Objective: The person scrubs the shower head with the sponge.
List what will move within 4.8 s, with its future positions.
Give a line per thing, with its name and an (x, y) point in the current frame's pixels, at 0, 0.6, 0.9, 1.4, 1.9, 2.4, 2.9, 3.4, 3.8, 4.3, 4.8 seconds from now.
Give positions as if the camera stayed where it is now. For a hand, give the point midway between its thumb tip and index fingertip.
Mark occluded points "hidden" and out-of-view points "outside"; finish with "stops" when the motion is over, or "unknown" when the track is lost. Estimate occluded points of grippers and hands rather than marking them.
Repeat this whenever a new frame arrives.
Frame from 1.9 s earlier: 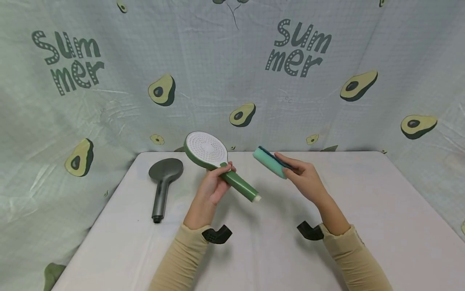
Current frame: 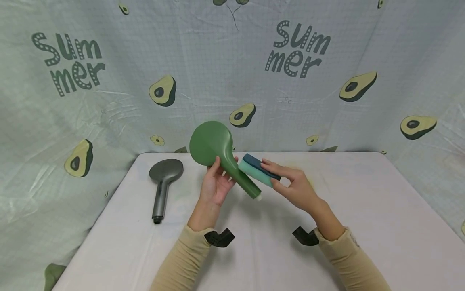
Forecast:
blue and mint sponge: (259, 170) (254, 171) (250, 175) (249, 171) (250, 177) (246, 175) (251, 172) (256, 178) (257, 174) (249, 175) (251, 184)
left hand: (215, 155) (219, 156) (216, 157) (228, 160) (209, 158) (210, 158) (219, 160) (214, 158) (220, 159) (215, 159) (214, 161)
right hand: (263, 174) (255, 185) (253, 191) (249, 189) (249, 194) (246, 193) (252, 185) (259, 188) (259, 179) (250, 189) (253, 196)

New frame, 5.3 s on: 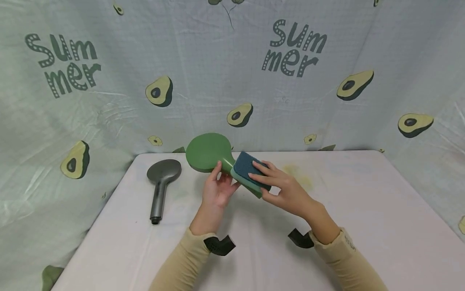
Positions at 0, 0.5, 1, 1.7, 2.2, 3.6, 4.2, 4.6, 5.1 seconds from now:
green shower head: (224, 161) (207, 161) (215, 161) (204, 161) (206, 159) (216, 159) (216, 162) (220, 164) (231, 174)
blue and mint sponge: (252, 172) (254, 169) (252, 168) (260, 166) (258, 172) (245, 178) (239, 180) (243, 176) (259, 162)
left hand: (216, 161) (199, 159) (205, 160) (190, 158) (194, 157) (209, 159) (214, 163) (219, 165) (227, 171)
right hand: (253, 184) (256, 181) (253, 180) (263, 179) (260, 186) (246, 191) (239, 192) (242, 188) (255, 172)

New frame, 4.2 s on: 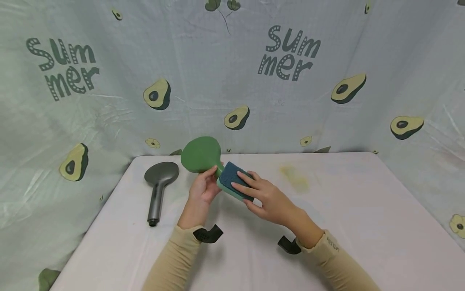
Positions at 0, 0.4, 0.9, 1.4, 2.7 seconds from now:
green shower head: (213, 164) (217, 166) (229, 175) (237, 181) (245, 188)
blue and mint sponge: (236, 182) (240, 178) (255, 164) (271, 160) (315, 161)
left hand: (211, 165) (217, 167) (224, 173) (232, 178) (242, 187)
right hand: (236, 194) (239, 189) (252, 174) (265, 167) (306, 166)

